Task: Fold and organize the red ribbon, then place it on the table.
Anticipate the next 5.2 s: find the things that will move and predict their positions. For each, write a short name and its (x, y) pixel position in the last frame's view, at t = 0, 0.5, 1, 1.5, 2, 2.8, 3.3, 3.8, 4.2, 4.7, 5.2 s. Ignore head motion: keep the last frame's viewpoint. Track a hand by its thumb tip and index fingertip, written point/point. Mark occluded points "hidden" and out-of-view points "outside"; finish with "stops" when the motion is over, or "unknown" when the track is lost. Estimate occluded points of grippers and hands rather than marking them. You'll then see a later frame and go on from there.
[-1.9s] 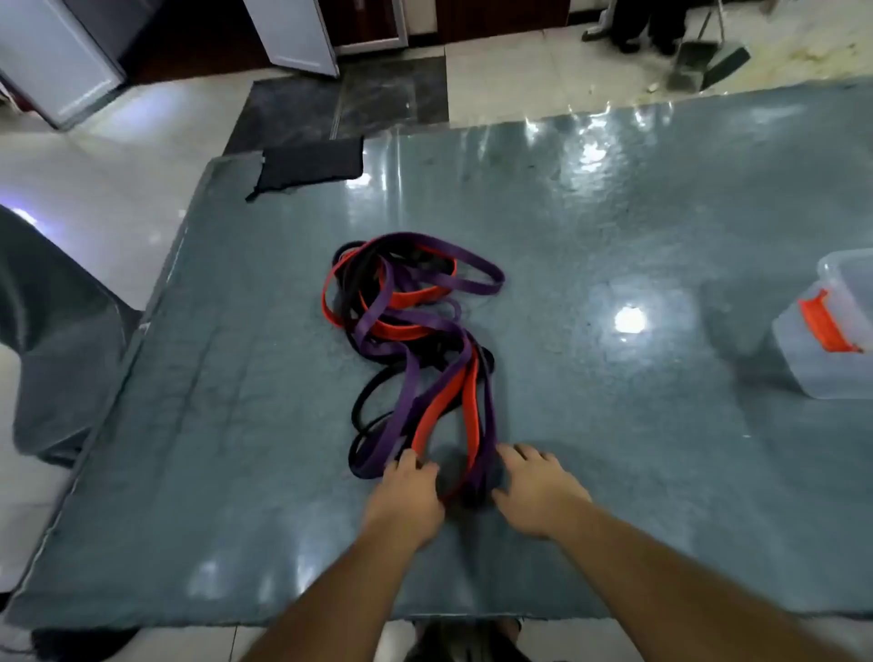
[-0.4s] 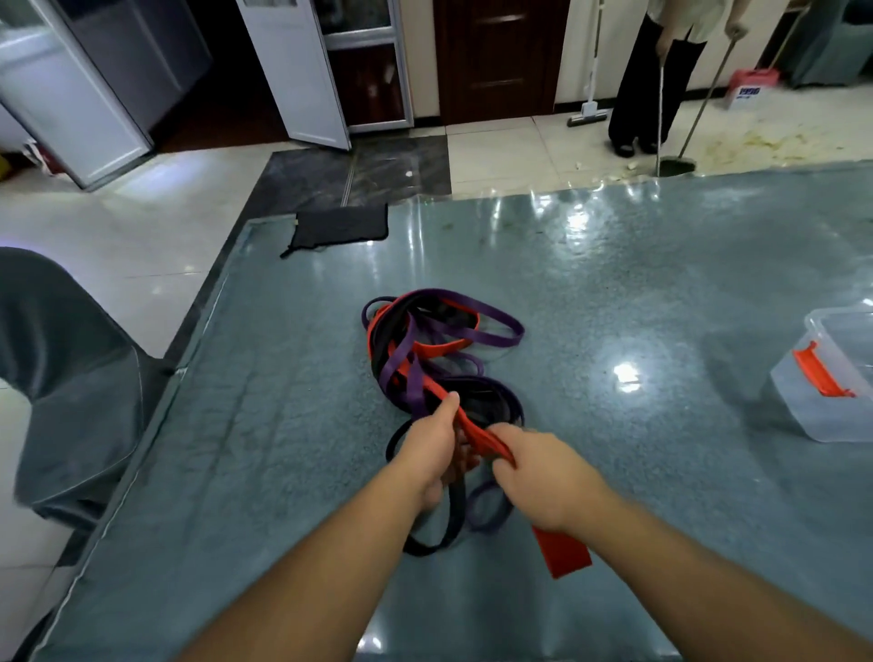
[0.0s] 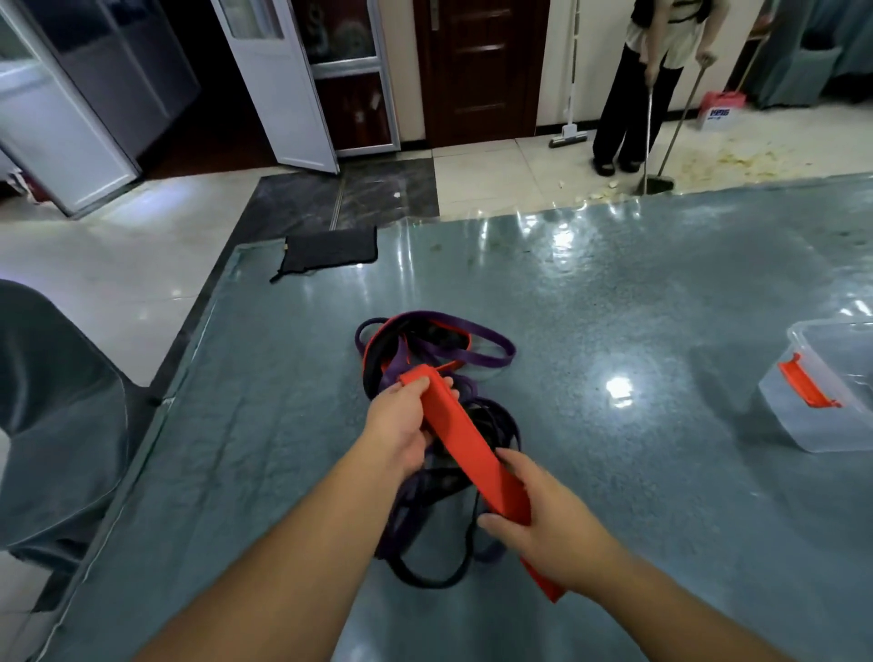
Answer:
red ribbon band: (461, 437) (443, 393) (456, 371) (510, 285) (538, 322) (517, 327) (582, 297) (592, 320) (600, 327) (574, 354) (568, 351)
black ribbon band: (443, 478) (443, 478) (443, 478) (426, 438) (422, 437) (420, 447) (428, 453) (464, 433) (432, 414) (378, 405) (406, 443)
purple ribbon band: (430, 362) (430, 362) (409, 390) (431, 449) (431, 437) (428, 430) (448, 431) (444, 419) (446, 394) (381, 387) (389, 416)
left hand: (427, 383)/(443, 380) (445, 349)/(462, 333) (414, 420)/(427, 395) (419, 353)/(397, 313) (418, 299)/(429, 292) (404, 337)/(413, 323) (447, 412)/(455, 384) (481, 396)/(473, 380) (420, 316)/(423, 315) (274, 275)/(286, 250) (309, 367)/(308, 357)
right hand: (480, 514)/(490, 446) (457, 317)/(451, 357) (422, 299)/(409, 306) (490, 172)/(475, 174) (493, 184)/(515, 209) (508, 290)/(515, 272) (567, 249)/(542, 207) (582, 260)/(569, 229) (577, 291)/(578, 272) (574, 291)/(570, 287) (567, 301)/(563, 293)

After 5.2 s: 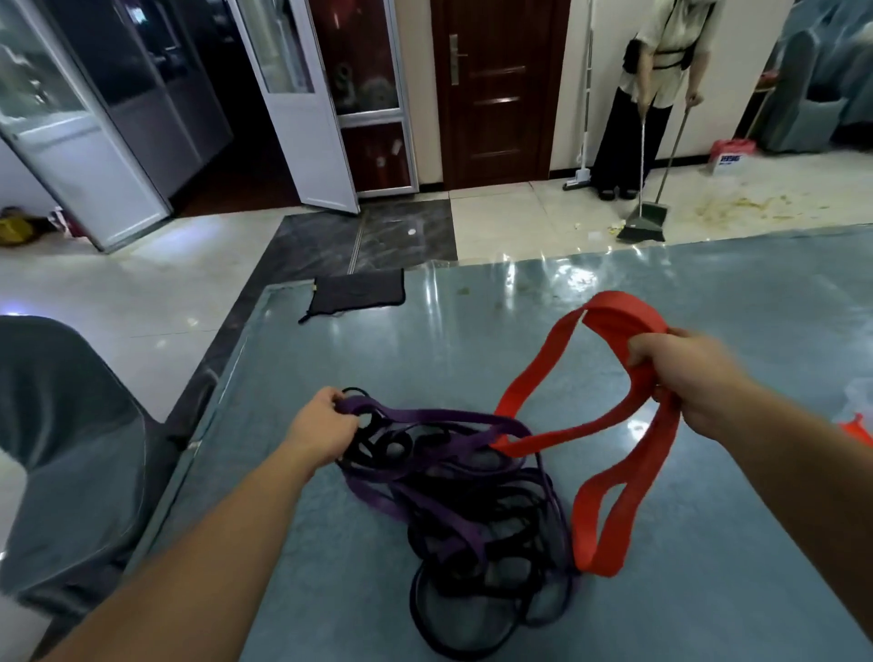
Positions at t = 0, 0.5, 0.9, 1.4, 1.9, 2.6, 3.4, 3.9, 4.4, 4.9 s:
red ribbon band: (621, 410) (605, 410) (611, 401) (617, 424) (588, 459) (612, 416) (606, 407) (618, 416) (602, 466) (603, 453)
black ribbon band: (471, 519) (474, 504) (474, 504) (474, 504) (439, 488) (445, 506) (459, 538) stops
purple ribbon band: (436, 478) (424, 484) (418, 477) (452, 454) (392, 389) (419, 466) (421, 487) (418, 500) (383, 501) (375, 513)
left hand: (350, 421)/(349, 409) (464, 460)/(460, 433) (478, 459)/(477, 445) (448, 365)/(460, 360) (282, 224)/(297, 202) (351, 430)/(344, 421) (459, 478)/(454, 449) (432, 435)/(426, 427) (360, 418)/(367, 422) (368, 437)/(364, 435)
right hand: (631, 364)/(626, 356) (607, 361)/(607, 348) (611, 372)/(614, 359) (610, 368)/(609, 361) (604, 387)/(607, 390) (618, 346)/(611, 337) (606, 322)/(599, 318) (622, 339)/(617, 331) (631, 365)/(638, 383) (604, 376)/(612, 373)

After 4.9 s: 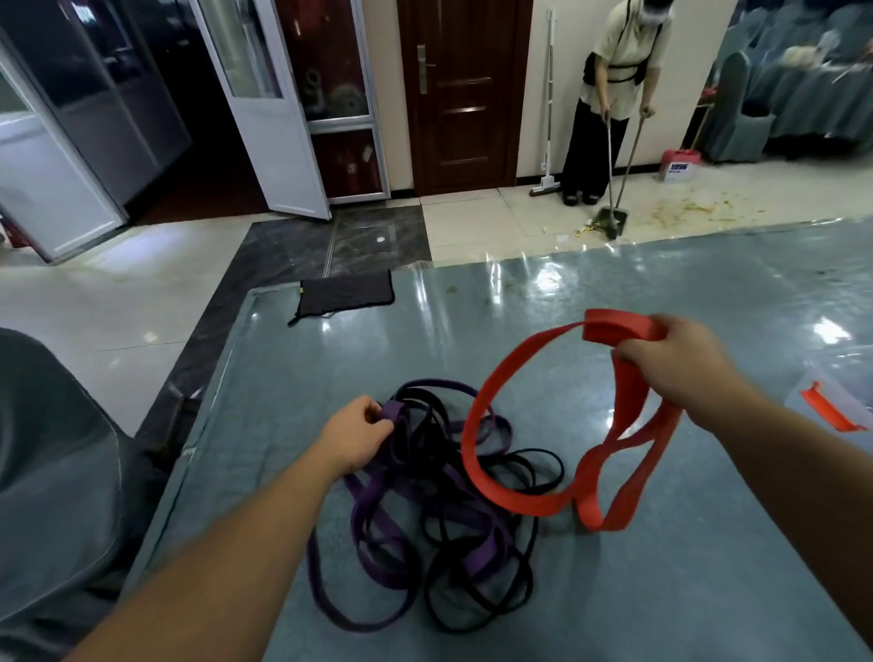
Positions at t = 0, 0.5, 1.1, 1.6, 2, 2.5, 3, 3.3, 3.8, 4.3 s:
red ribbon band: (621, 416) (626, 356) (745, 356) outside outside outside outside outside hidden outside
purple ribbon band: (396, 498) (435, 500) (435, 500) hidden hidden hidden hidden hidden hidden hidden
left hand: (388, 423)/(383, 422) (557, 358)/(534, 305) (841, 209)/(823, 202) outside outside outside outside outside unknown
right hand: (617, 347)/(625, 343) (595, 297)/(607, 305) outside outside outside outside outside outside unknown

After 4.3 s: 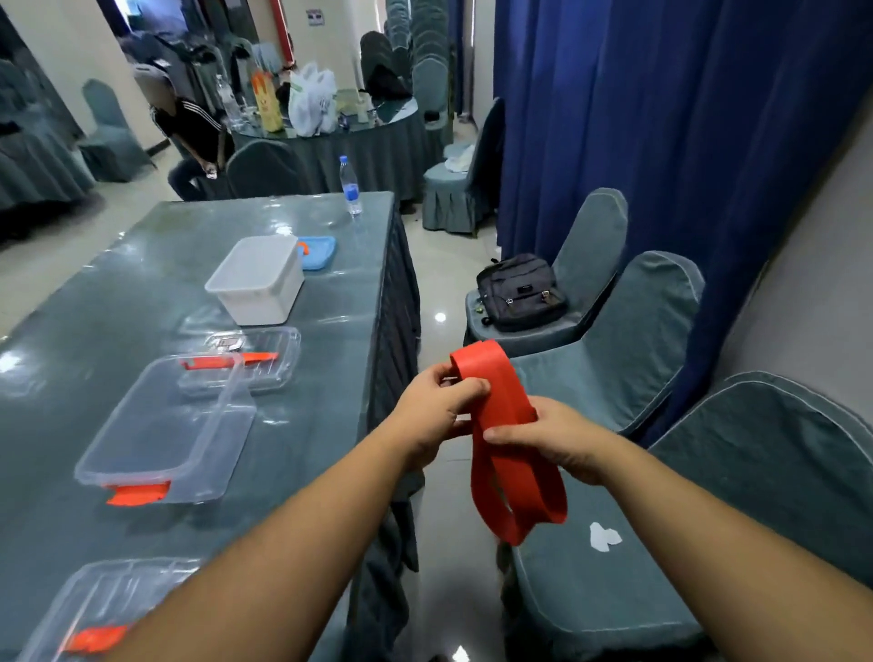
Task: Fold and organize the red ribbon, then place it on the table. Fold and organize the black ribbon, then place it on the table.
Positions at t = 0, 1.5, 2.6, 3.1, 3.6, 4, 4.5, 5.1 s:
red ribbon band: (511, 430) (382, 254) (333, 263) (334, 258) (333, 246) (327, 254) hidden hidden
left hand: (483, 391)/(482, 382) (329, 292)/(325, 298) (322, 303)/(315, 314) (324, 309)/(315, 320) (315, 300)/(305, 311) (298, 323)/(287, 335) (298, 447)/(283, 475) outside
right hand: (482, 436)/(482, 420) (378, 263)/(384, 260) (337, 288)/(315, 289) (349, 293)/(307, 285) (328, 284)/(305, 286) (298, 304)/(274, 311) (302, 412)/(272, 426) outside

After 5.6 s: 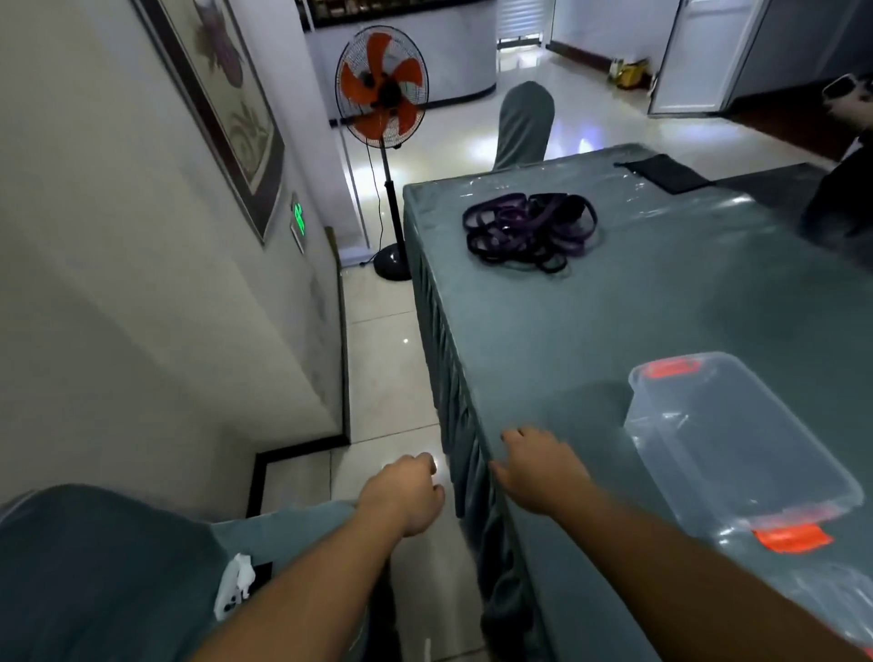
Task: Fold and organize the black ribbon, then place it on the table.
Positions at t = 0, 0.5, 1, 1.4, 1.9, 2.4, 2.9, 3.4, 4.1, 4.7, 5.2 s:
black ribbon band: (535, 238) (535, 238) (535, 238) (535, 238) (535, 238) (535, 238) (513, 242) (515, 247) (537, 211) (605, 175) (618, 111)
purple ribbon band: (525, 224) (525, 224) (525, 224) (525, 224) (525, 224) (525, 224) (525, 224) (525, 224) (511, 215) (508, 216) (496, 171)
left hand: (439, 483)/(430, 469) (421, 364)/(416, 361) (389, 294)/(387, 296) (384, 252)/(381, 252) (430, 225)/(431, 228) (475, 221)/(471, 224) (480, 232)/(480, 232) (473, 235)/(469, 240) (515, 213)/(513, 208) (489, 177)/(485, 183) (526, 170)/(545, 161)
right hand: (492, 459)/(507, 440) (476, 384)/(493, 376) (438, 293)/(455, 292) (428, 247)/(443, 246) (470, 236)/(483, 242) (499, 239)/(516, 249) (528, 236)/(563, 240) (524, 243)/(523, 253) (536, 175)/(533, 172) (595, 102)/(583, 86) (586, 12)/outside

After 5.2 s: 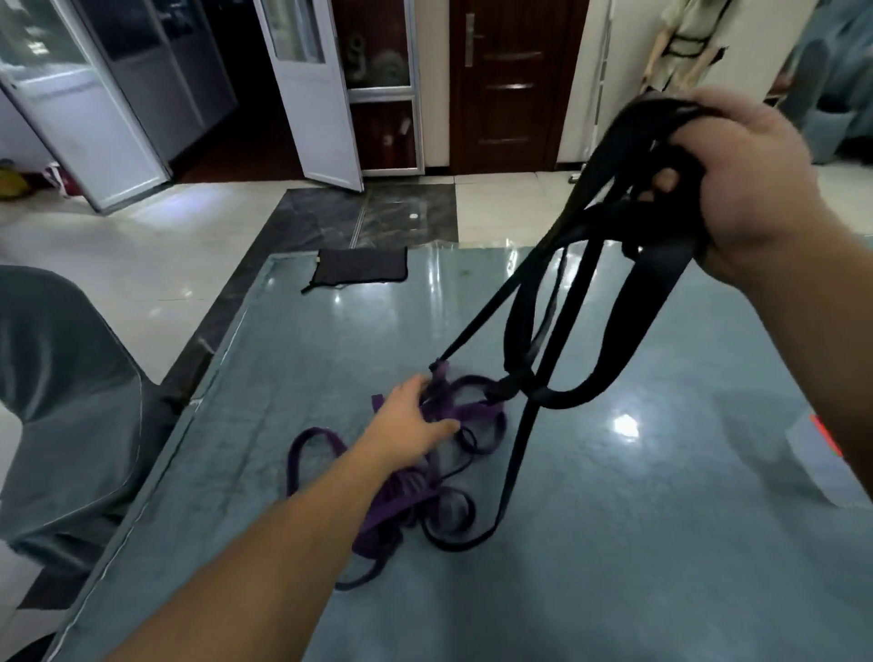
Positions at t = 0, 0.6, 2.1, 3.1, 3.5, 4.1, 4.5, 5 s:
black ribbon band: (593, 259) (655, 178) (617, 205) (690, 309) (680, 350) (581, 415) (593, 451) (597, 450)
purple ribbon band: (402, 478) (444, 469) (444, 469) (444, 469) (425, 449) (443, 425) (386, 413) (410, 477)
left hand: (459, 423)/(429, 380) (626, 336)/(637, 331) outside (467, 511)/(447, 446) (446, 480)/(443, 476) (392, 331)/(412, 325) (269, 254)/(311, 225) (333, 471)/(341, 453)
right hand: (659, 137)/(651, 116) outside (702, 182)/(684, 136) (697, 242)/(696, 238) (675, 287)/(677, 284) (569, 369)/(575, 368) (585, 409)/(585, 403) (580, 410)/(583, 405)

